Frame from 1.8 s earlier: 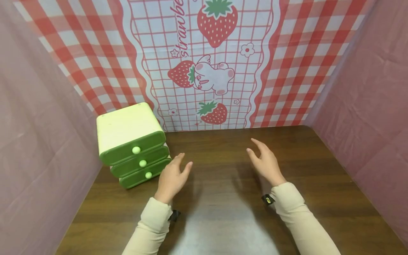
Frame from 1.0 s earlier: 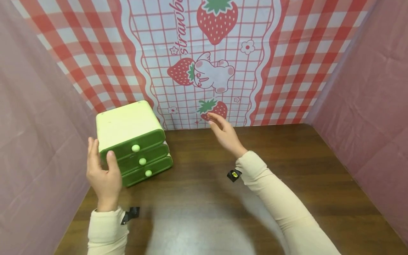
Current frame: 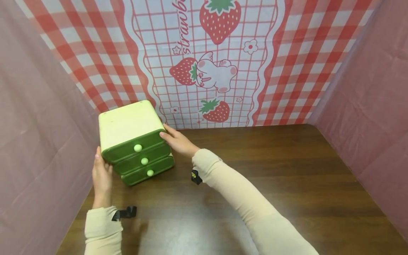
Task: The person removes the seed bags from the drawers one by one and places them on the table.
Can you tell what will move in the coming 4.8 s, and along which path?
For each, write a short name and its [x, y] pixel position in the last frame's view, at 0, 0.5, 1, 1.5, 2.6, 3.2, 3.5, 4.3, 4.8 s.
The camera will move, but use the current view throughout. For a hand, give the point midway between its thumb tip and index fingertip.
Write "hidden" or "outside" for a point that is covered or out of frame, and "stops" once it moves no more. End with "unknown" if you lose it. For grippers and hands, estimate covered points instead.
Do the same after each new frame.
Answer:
light green three-drawer cabinet: [135, 140] [135, 140] [140, 140] [153, 140] [194, 137] [211, 138] [215, 138] stops
dark green drawer with round knob: [136, 147] [136, 147] [142, 147] [154, 147] [195, 146] [212, 147] [216, 147] stops
left hand: [101, 150] [102, 150] [108, 150] [122, 148] [166, 142] [183, 140] [187, 140] [186, 137] [189, 129]
right hand: [166, 127] [165, 128] [172, 129] [185, 132] [228, 136] [246, 140] [251, 141] [256, 138] [251, 142]

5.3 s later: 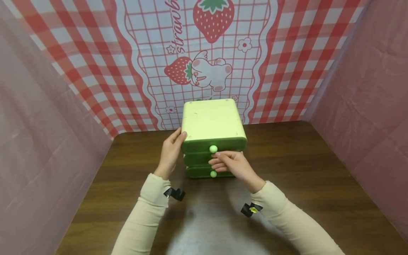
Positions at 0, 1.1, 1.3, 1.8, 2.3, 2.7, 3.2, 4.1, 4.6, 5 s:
dark green drawer with round knob: [214, 146] [213, 146] [214, 149] [216, 157] [218, 163] [218, 167] stops
right hand: [217, 154] [215, 150] [215, 152] [218, 165] [220, 179] [219, 187] [219, 190] [246, 173] [236, 144] [220, 151]

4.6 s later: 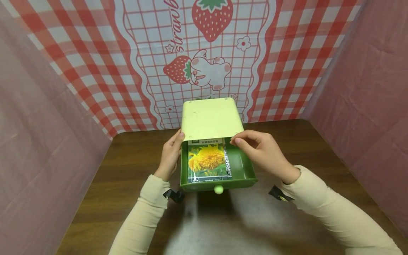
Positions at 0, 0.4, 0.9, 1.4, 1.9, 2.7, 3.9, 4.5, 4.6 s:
right hand: [236, 143] [220, 149] [216, 154] [216, 154] [215, 151] [220, 145] [217, 162] [227, 153] [229, 153]

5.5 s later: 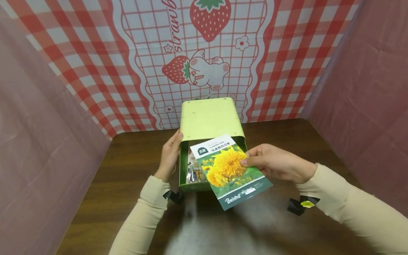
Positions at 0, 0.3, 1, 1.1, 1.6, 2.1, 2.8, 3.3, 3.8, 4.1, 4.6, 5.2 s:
yellow sunflower seed packet: [229, 170] hidden [272, 106] [273, 107] [260, 123] [255, 138] [255, 144] stops
right hand: [242, 165] [257, 139] [285, 111] [284, 112] [275, 124] [268, 139] [266, 146] [266, 149] [266, 151] [265, 151] [264, 145] [261, 114]

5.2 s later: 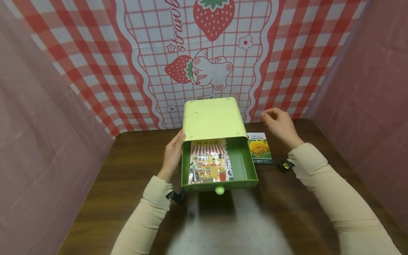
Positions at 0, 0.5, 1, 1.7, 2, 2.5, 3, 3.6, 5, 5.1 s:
right hand: [265, 114] [242, 126] [222, 155] [220, 163] [218, 163] [215, 160] [218, 151] [222, 146] [221, 158] [222, 157]

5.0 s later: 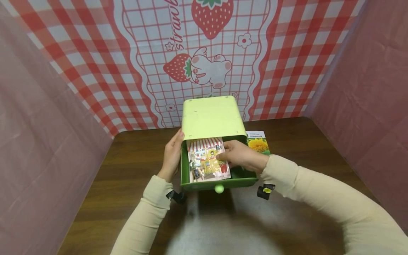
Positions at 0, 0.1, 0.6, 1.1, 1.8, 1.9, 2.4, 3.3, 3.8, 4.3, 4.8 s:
pink illustrated seed packet: [208, 158] [209, 158] [211, 157] [218, 168] [245, 139] [253, 129] [274, 116] [276, 133] [276, 143] stops
right hand: [220, 157] [221, 156] [223, 154] [230, 164] [258, 136] [266, 127] [288, 117] [288, 134] [291, 143] [290, 146] [288, 150]

